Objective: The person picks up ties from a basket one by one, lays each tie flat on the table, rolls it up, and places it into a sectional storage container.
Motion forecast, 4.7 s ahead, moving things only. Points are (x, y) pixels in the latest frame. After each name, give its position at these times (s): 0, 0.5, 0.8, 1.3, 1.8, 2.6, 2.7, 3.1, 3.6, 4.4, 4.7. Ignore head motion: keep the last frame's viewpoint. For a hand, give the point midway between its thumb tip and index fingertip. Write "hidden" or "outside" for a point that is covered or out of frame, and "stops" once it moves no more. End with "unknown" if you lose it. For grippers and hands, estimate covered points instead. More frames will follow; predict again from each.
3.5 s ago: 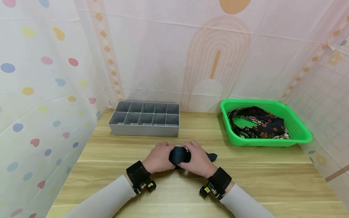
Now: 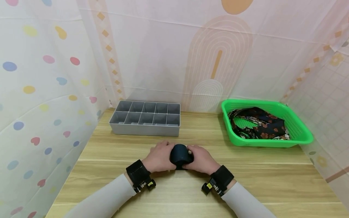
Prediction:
dark navy tie: (181, 155) (180, 154) (180, 154) (180, 154) (181, 154) (178, 151) (177, 151) (177, 149) (179, 148) (174, 109) hidden
left hand: (168, 156) (169, 157) (169, 154) (171, 153) (172, 149) (169, 145) (168, 144) (168, 143) (171, 145) (162, 105) unknown
right hand: (176, 160) (173, 153) (176, 153) (176, 158) (177, 158) (174, 153) (173, 151) (176, 145) (177, 146) (183, 141) unknown

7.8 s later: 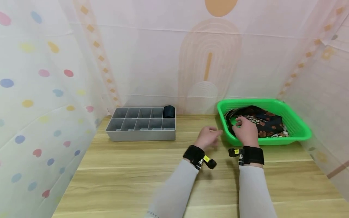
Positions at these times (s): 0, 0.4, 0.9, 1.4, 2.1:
left hand: (211, 129) (219, 131) (219, 131) (217, 122) (214, 119)
right hand: (226, 123) (222, 127) (225, 123) (227, 115) (225, 115)

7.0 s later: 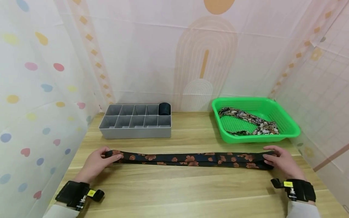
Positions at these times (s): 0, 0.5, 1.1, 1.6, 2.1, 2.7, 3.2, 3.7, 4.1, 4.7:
black tie with orange flowers: (191, 159) (190, 160) (195, 161) (197, 161) (197, 161) (201, 161) (200, 162) (206, 161) stops
left hand: (109, 156) (105, 157) (112, 157) (113, 160) (115, 160) (114, 159) (114, 159) (118, 155) (123, 161) (129, 165)
right hand: (251, 154) (251, 154) (259, 152) (262, 151) (262, 144) (150, 146) (128, 162) (127, 162) (132, 156) (138, 162)

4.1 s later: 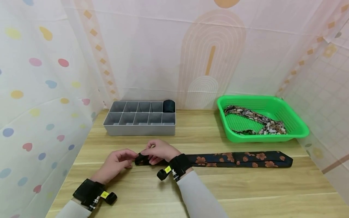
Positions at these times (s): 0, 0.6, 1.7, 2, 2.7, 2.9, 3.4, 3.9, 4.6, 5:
black tie with orange flowers: (211, 160) (212, 160) (212, 160) (214, 160) (216, 160) (216, 160) (216, 160) (218, 160) (221, 160) (224, 161)
left hand: (128, 157) (133, 161) (135, 159) (138, 156) (146, 159) (145, 160) (144, 161) (146, 156) (157, 159) (160, 159)
right hand: (137, 153) (143, 159) (145, 157) (145, 157) (149, 154) (150, 157) (150, 157) (155, 155) (161, 156) (164, 158)

